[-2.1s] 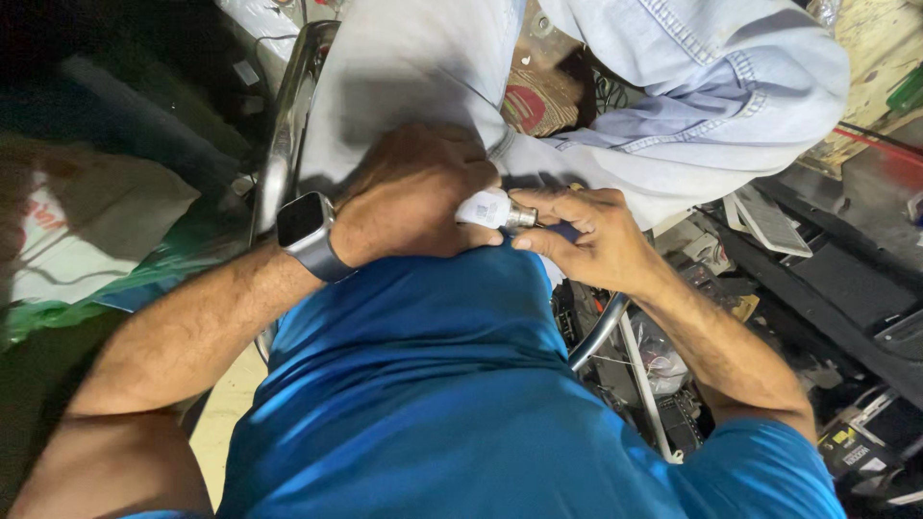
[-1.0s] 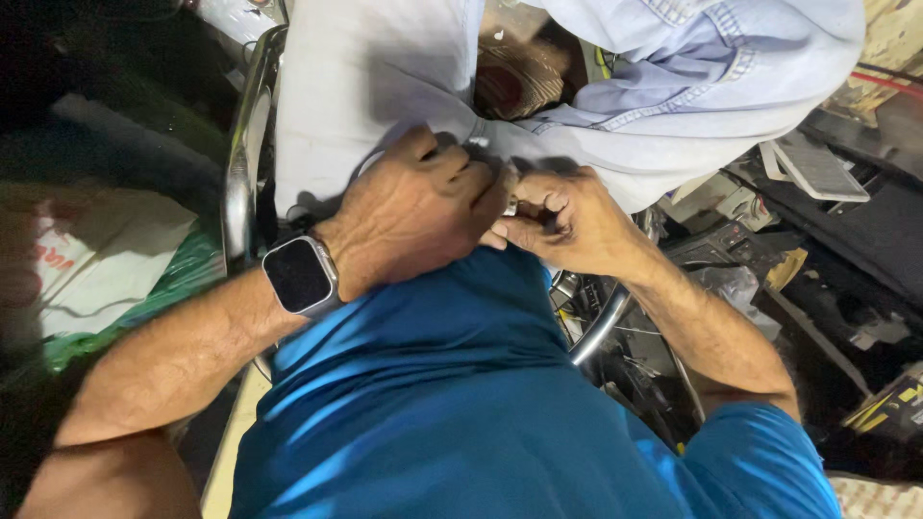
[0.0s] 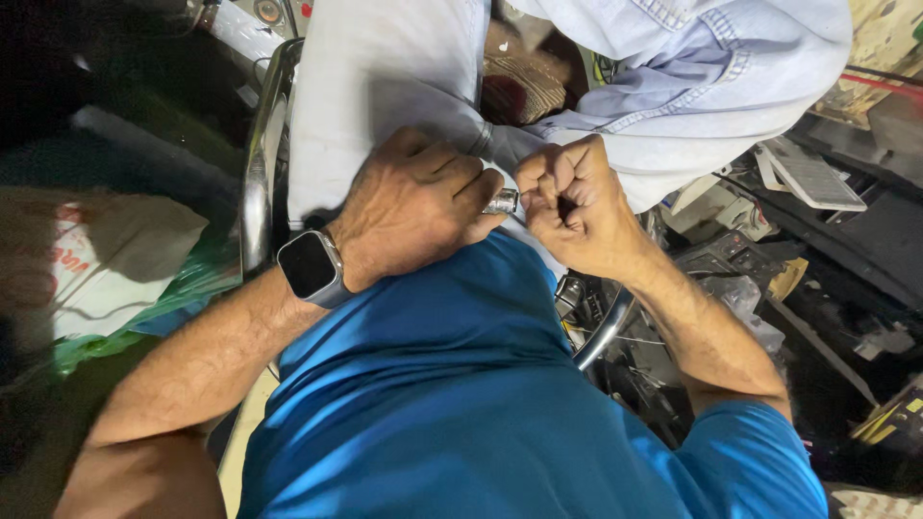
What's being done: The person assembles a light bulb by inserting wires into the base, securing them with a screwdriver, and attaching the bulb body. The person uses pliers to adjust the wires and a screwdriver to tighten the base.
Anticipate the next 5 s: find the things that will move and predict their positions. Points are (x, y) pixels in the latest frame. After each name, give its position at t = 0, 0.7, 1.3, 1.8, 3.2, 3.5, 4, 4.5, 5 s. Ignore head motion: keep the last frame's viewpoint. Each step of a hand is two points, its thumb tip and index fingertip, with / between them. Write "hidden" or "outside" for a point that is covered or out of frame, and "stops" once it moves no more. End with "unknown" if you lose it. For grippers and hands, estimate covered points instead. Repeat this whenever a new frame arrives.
white LED bulb with metal base: (487, 203) (484, 204) (485, 198) (465, 194) (486, 169) (497, 156) (818, 172) (704, 198) (541, 188)
left hand: (501, 221)/(487, 182) (499, 219)/(488, 178) (488, 211)/(478, 174) (461, 225)/(452, 164) (492, 186)/(511, 121) (529, 170)/(540, 96) outside (775, 111)/(789, 103) (554, 131)/(567, 118)
right hand: (534, 197)/(564, 179) (550, 190)/(556, 155) (505, 213)/(511, 177) (495, 212)/(514, 180) (496, 176)/(505, 162) (532, 159)/(542, 118) (682, 219)/(885, 154) (620, 244)/(787, 176) (492, 222)/(606, 124)

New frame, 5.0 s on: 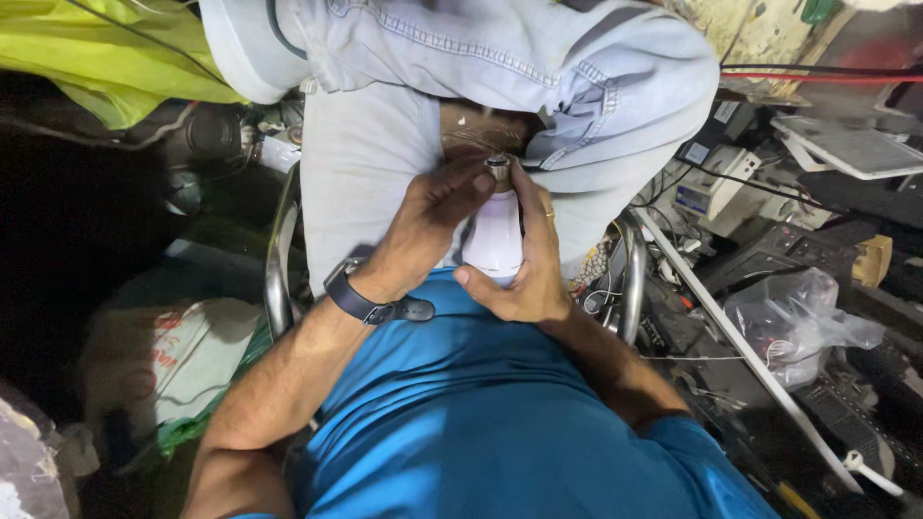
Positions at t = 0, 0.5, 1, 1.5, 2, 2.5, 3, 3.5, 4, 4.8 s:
white LED bulb with metal base: (495, 231) (561, 215) (735, 181) (765, 222) (730, 241) (789, 196) (800, 168) (815, 173) (793, 183) (756, 190)
left hand: (489, 183)/(505, 169) (563, 148)/(597, 142) (824, 74)/(848, 87) (793, 156)/(875, 29) (753, 187)/(813, 112) (788, 124)/(844, 22) outside outside/(867, 66) outside/(841, 77) outside/(784, 51)
right hand: (462, 267)/(531, 167) (509, 253)/(603, 145) (654, 232)/(804, 91) (669, 268)/(831, 115) (644, 292)/(761, 137) (769, 267)/(815, 62) (809, 232)/(842, 46) (907, 217)/(872, 103) (861, 200)/(864, 117) (819, 203)/(831, 103)

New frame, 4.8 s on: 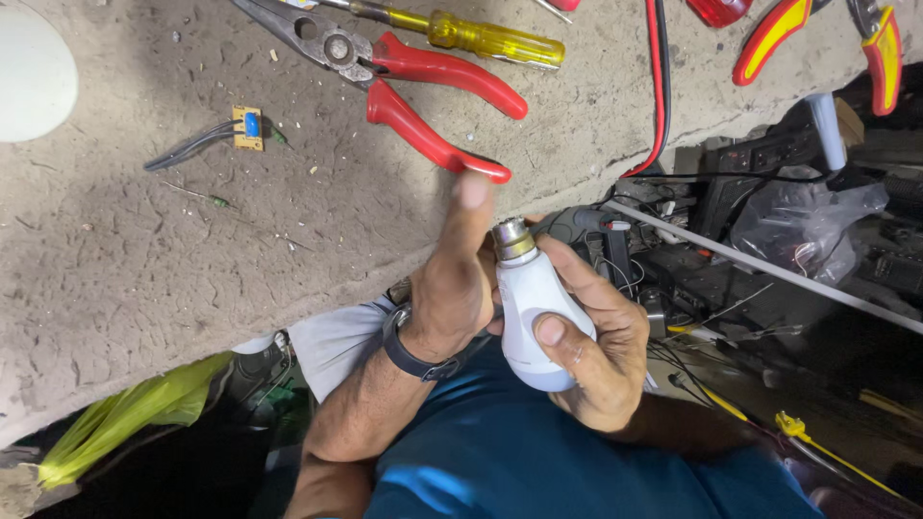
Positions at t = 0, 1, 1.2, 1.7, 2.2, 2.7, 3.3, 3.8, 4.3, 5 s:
white LED bulb with metal base: (537, 308) (532, 289) (536, 290) (538, 298) (524, 303) (523, 310) (519, 311) (511, 291) (509, 302) (440, 398)
left hand: (475, 194)/(524, 193) (496, 238)/(535, 216) (499, 239)/(534, 219) (486, 245)/(516, 221) (452, 173)/(488, 136) (466, 193)/(492, 165) (474, 199)/(518, 208) (463, 181)/(489, 154) (486, 264)/(530, 230) (437, 368)/(450, 361)
right hand: (548, 325)/(539, 245) (513, 311)/(543, 240) (517, 311)/(544, 240) (517, 316)/(542, 246) (511, 323)/(539, 248) (506, 329)/(541, 254) (508, 330)/(542, 258) (498, 312)/(532, 243) (505, 318)/(537, 245) (477, 380)/(469, 330)

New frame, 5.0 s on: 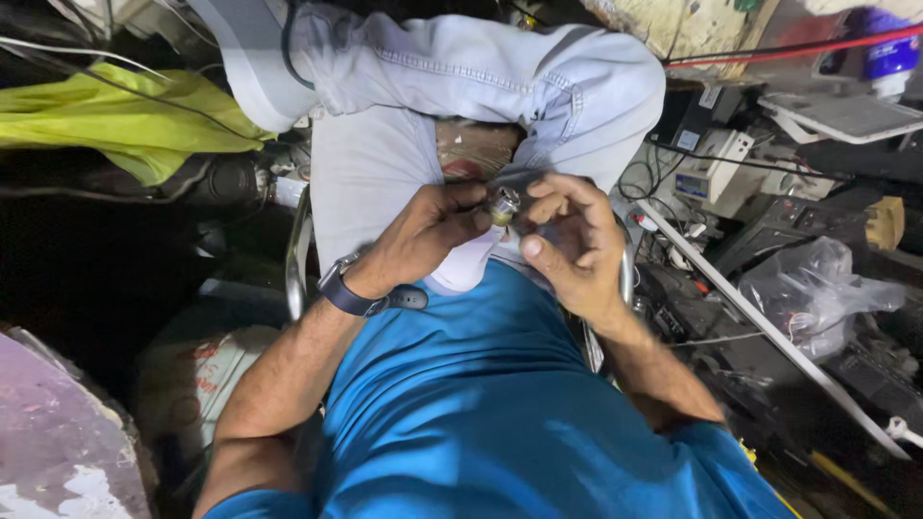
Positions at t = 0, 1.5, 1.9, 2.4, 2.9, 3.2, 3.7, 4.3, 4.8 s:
white LED bulb with metal base: (469, 254) (484, 258) (489, 255) (495, 258) (496, 275) (497, 280) (507, 282) (498, 257) (488, 252)
left hand: (483, 217)/(497, 221) (483, 284)/(483, 257) (490, 281)/(485, 252) (494, 284)/(489, 255) (491, 297)/(485, 263) (491, 299)/(487, 257) (481, 300)/(490, 258) (498, 279)/(490, 224) (499, 276)/(475, 235)
right hand: (529, 244)/(544, 187) (521, 271)/(519, 236) (530, 271)/(525, 232) (530, 277)/(537, 238) (530, 289)/(536, 248) (530, 289)/(537, 251) (529, 294)/(534, 257) (517, 273)/(516, 243) (524, 256)/(524, 241)

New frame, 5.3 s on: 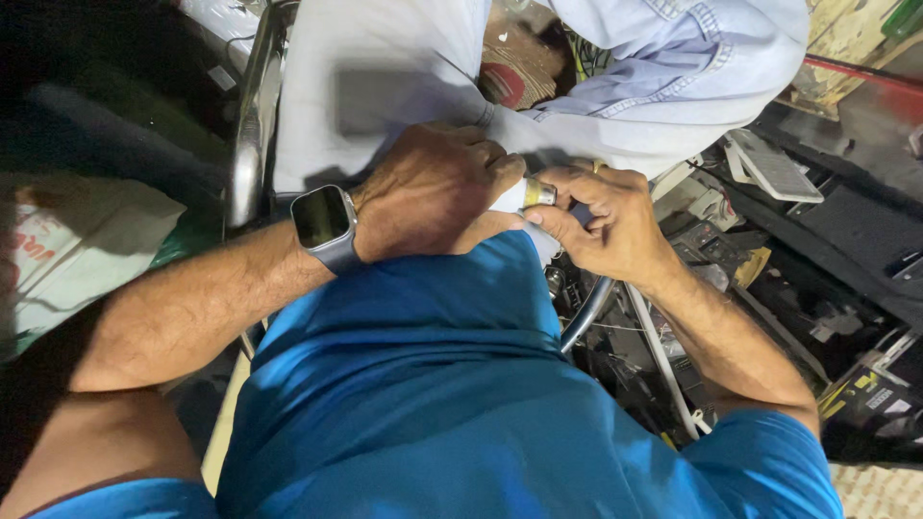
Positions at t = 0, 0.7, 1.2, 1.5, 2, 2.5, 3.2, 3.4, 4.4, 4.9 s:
white LED bulb with metal base: (505, 198) (486, 185) (482, 186) (478, 183) (472, 180) (455, 166) (457, 156) stops
left hand: (518, 231)/(505, 173) (508, 217)/(476, 170) (498, 230)/(467, 167) (500, 212)/(496, 152) (493, 198)/(496, 166) (495, 118)/(515, 126) (509, 103)/(511, 137) (509, 100)/(508, 140) (513, 110)/(510, 145) (516, 110)/(514, 153)
right hand: (530, 218)/(539, 180) (499, 211)/(512, 169) (505, 209)/(510, 163) (505, 206)/(526, 156) (495, 198)/(566, 142) (560, 123)/(530, 97) (542, 105)/(525, 94) (544, 101)/(526, 91) (540, 115)/(525, 85) (532, 143)/(528, 99)

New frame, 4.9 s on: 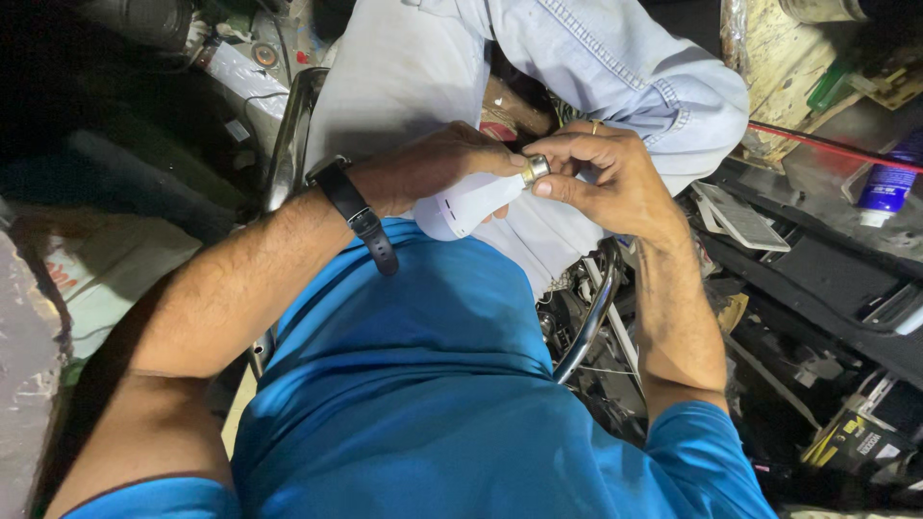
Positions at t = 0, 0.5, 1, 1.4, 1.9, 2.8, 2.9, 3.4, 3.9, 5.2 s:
white LED bulb with metal base: (472, 202) (475, 201) (476, 217) (479, 224) (486, 223) (494, 227) (494, 226) (476, 212) (506, 236) (537, 279)
left hand: (520, 162)/(517, 197) (513, 139)/(512, 149) (490, 238)/(487, 188) (486, 254)/(484, 200) (497, 251)/(504, 192) (508, 242)/(501, 203) (502, 233)/(498, 204) (492, 236)/(501, 185) (520, 250)/(528, 221) (529, 292)/(568, 244)
right hand: (531, 190)/(528, 154) (534, 204)/(531, 168) (508, 229)/(505, 191) (528, 231)/(513, 209) (538, 229)/(519, 207) (531, 218)/(527, 206) (530, 216)/(531, 202) (530, 202)/(529, 192) (603, 145)/(521, 154) (595, 259)/(566, 191)

